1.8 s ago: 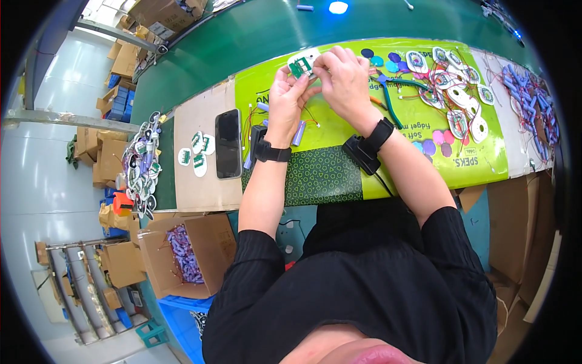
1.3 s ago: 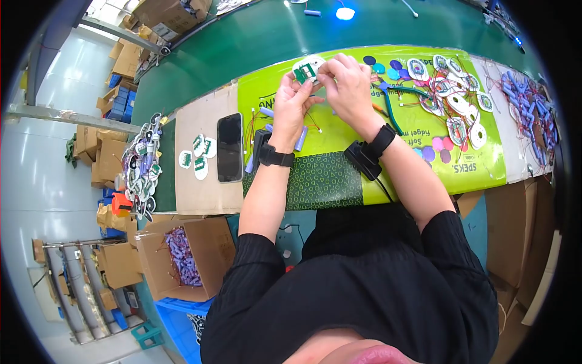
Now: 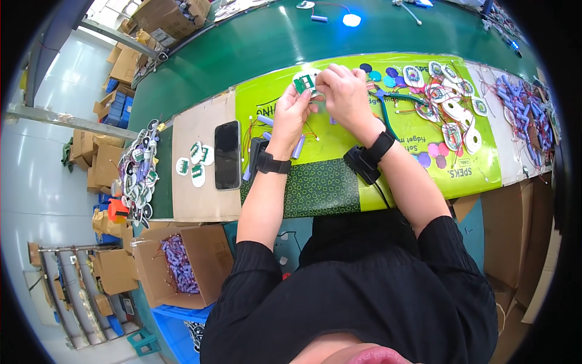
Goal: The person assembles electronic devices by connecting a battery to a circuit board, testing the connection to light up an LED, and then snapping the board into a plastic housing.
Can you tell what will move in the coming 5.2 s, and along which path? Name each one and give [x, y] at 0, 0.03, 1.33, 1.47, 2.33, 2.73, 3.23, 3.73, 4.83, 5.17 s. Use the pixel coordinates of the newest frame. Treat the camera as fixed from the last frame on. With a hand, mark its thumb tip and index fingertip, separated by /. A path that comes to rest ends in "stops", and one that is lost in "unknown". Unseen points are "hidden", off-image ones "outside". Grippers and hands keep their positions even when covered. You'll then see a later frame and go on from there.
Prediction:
white oval panel with green circuit board: [306, 83] [307, 83] [306, 84] [307, 84] [306, 82] [318, 87] [319, 88] [306, 82] [307, 83] [310, 79]
left hand: [308, 90]/[313, 79] [309, 90]/[313, 79] [310, 91]/[313, 89] [312, 92]/[312, 90] [311, 91]/[308, 85] [323, 95]/[318, 86] [326, 95]/[324, 91] [309, 89]/[313, 89] [306, 88]/[313, 85] [316, 89]/[315, 84]
right hand: [322, 85]/[323, 86] [322, 85]/[323, 86] [320, 90]/[323, 88] [320, 93]/[322, 89] [319, 89]/[322, 87] [334, 89]/[336, 86] [337, 90]/[338, 86] [325, 87]/[327, 84] stops

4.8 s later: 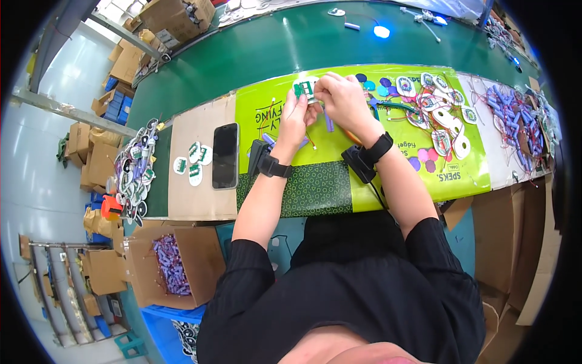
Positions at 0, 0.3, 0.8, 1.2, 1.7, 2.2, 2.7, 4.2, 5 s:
white oval panel with green circuit board: [305, 89] [308, 86] [296, 90] [294, 89] [292, 88] [290, 88] [294, 82] [301, 81] [307, 92]
purple battery with wire lead: [328, 121] [333, 122] hidden hidden hidden hidden [321, 116] [321, 121] [324, 134]
white LED module with wires: hidden hidden hidden hidden hidden hidden hidden [431, 92] [390, 49]
left hand: [303, 94]/[310, 91] [312, 96]/[312, 91] [296, 96]/[300, 90] [294, 94]/[297, 90] [291, 92]/[292, 92] [291, 93]/[292, 93] [293, 87]/[292, 86] [291, 89]/[300, 84] [298, 94]/[301, 85]
right hand: [320, 93]/[321, 92] [321, 94]/[322, 92] [307, 101]/[309, 99] stops

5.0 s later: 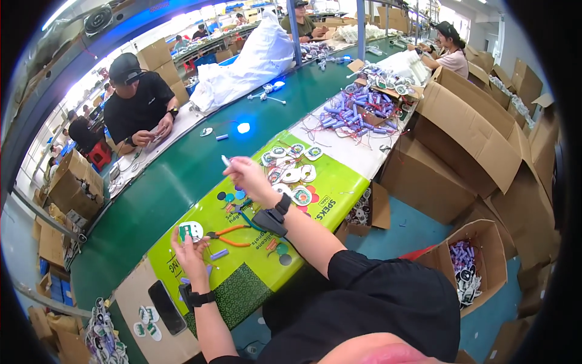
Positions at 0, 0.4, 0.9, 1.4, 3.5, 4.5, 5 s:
white oval panel with green circuit board: [190, 232] [197, 232] [177, 238] [187, 234] [187, 232] [193, 236] [194, 236]
white LED module with wires: [226, 161] [200, 199] [191, 223] [196, 225] [202, 234] stops
left hand: [185, 237]/[184, 229] [196, 234]/[200, 227] [178, 239]/[181, 233] [197, 238]/[194, 234] [194, 236]/[176, 225] [198, 233]/[193, 234] [196, 235]/[197, 236]
right hand: [233, 163]/[231, 163] [202, 208]/[201, 204] [195, 233]/[193, 228] [192, 226]/[193, 220] [200, 227]/[199, 224] [203, 230]/[204, 229] [202, 229]/[203, 229]

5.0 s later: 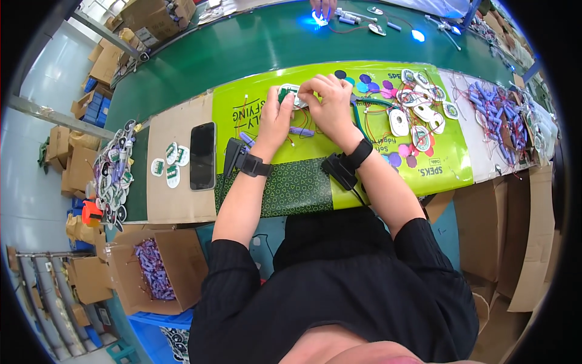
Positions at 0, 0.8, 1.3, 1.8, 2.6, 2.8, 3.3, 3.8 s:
white oval panel with green circuit board: [289, 96] [289, 96] [278, 93] [278, 94] [240, 89] [240, 88] [249, 46] [213, 18]
purple battery with wire lead: [301, 132] [301, 132] [301, 132] [301, 132] [301, 132] [284, 122] [281, 86] [242, 34]
white LED module with wires: [301, 100] hidden hidden hidden [297, 95] [294, 94] [283, 84] [257, 53]
left hand: [292, 96]/[290, 97] [288, 97]/[286, 97] [277, 91]/[277, 93] [275, 89]/[277, 95] [229, 84]/[241, 86] [228, 85]/[241, 87] [234, 47]/[247, 46] [206, 18]/[213, 15]
right hand: [304, 93]/[305, 95] [300, 97]/[303, 99] [288, 95]/[290, 95] [286, 93]/[290, 94] [309, 105]/[307, 87] [304, 103]/[307, 88] [297, 92]/[304, 84] [291, 99]/[294, 95]

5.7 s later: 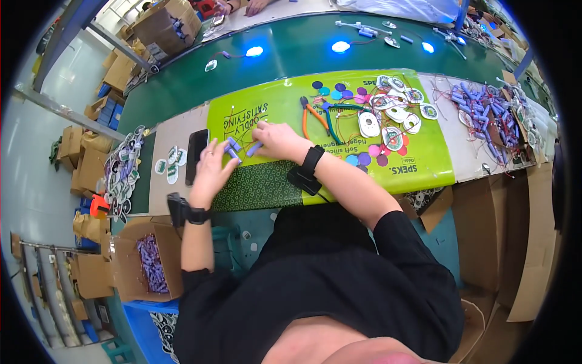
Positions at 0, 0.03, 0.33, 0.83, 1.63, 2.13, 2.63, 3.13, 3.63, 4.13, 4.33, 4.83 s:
purple battery with wire lead: [254, 148] [253, 148] [262, 131] [270, 129] [293, 143] [290, 140] [288, 136] [294, 136] [288, 135] [286, 129] stops
white oval panel with green circuit board: [173, 174] [173, 174] [173, 174] [173, 174] [173, 174] [173, 174] [167, 170] [167, 163] [252, 97] [254, 100] [255, 105] [255, 106]
left hand: [234, 161]/[225, 142] [238, 165]/[228, 145] [248, 157]/[238, 142] [256, 152]/[246, 141] [240, 141]/[231, 143] [211, 138]/[204, 136] [176, 170]/[162, 168] [172, 162]/[160, 160] [244, 95]/[255, 86] [241, 94]/[259, 89] [241, 95]/[262, 89] [262, 100]/[259, 94]
right hand: [253, 153]/[261, 139] [252, 153]/[260, 140] [261, 133]/[272, 124] [277, 119]/[274, 114] [287, 133]/[291, 128] [268, 133]/[265, 122] [273, 104]/[272, 92] [271, 99]/[269, 91] [273, 100]/[269, 98] [276, 98]/[276, 98] stops

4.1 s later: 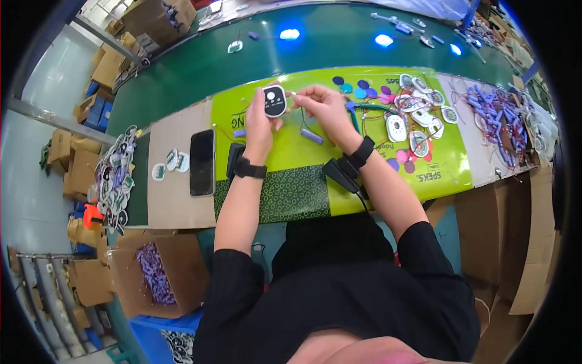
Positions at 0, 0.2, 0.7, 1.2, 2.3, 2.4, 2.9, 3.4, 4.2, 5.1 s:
white oval panel with green circuit board: [274, 101] [275, 106] [274, 108] [285, 102] [287, 100] [286, 100] [288, 100] [290, 101] [284, 100] [283, 94]
left hand: [255, 92]/[274, 87] [256, 94]/[278, 87] [280, 99]/[273, 91] [272, 97]/[281, 102] [288, 106]/[286, 107] [287, 107]/[286, 107] [289, 107]/[290, 105] [289, 107]/[293, 108] [278, 101]/[278, 101] [274, 94]/[277, 95]
right hand: [297, 98]/[296, 98] [292, 103]/[292, 104] [296, 100]/[296, 100] [295, 101]/[297, 102] [296, 105]/[299, 104] [295, 106]/[298, 105] [297, 105]/[300, 104] [298, 105]/[301, 105] [289, 109]/[290, 108] [429, 112]/[434, 112]

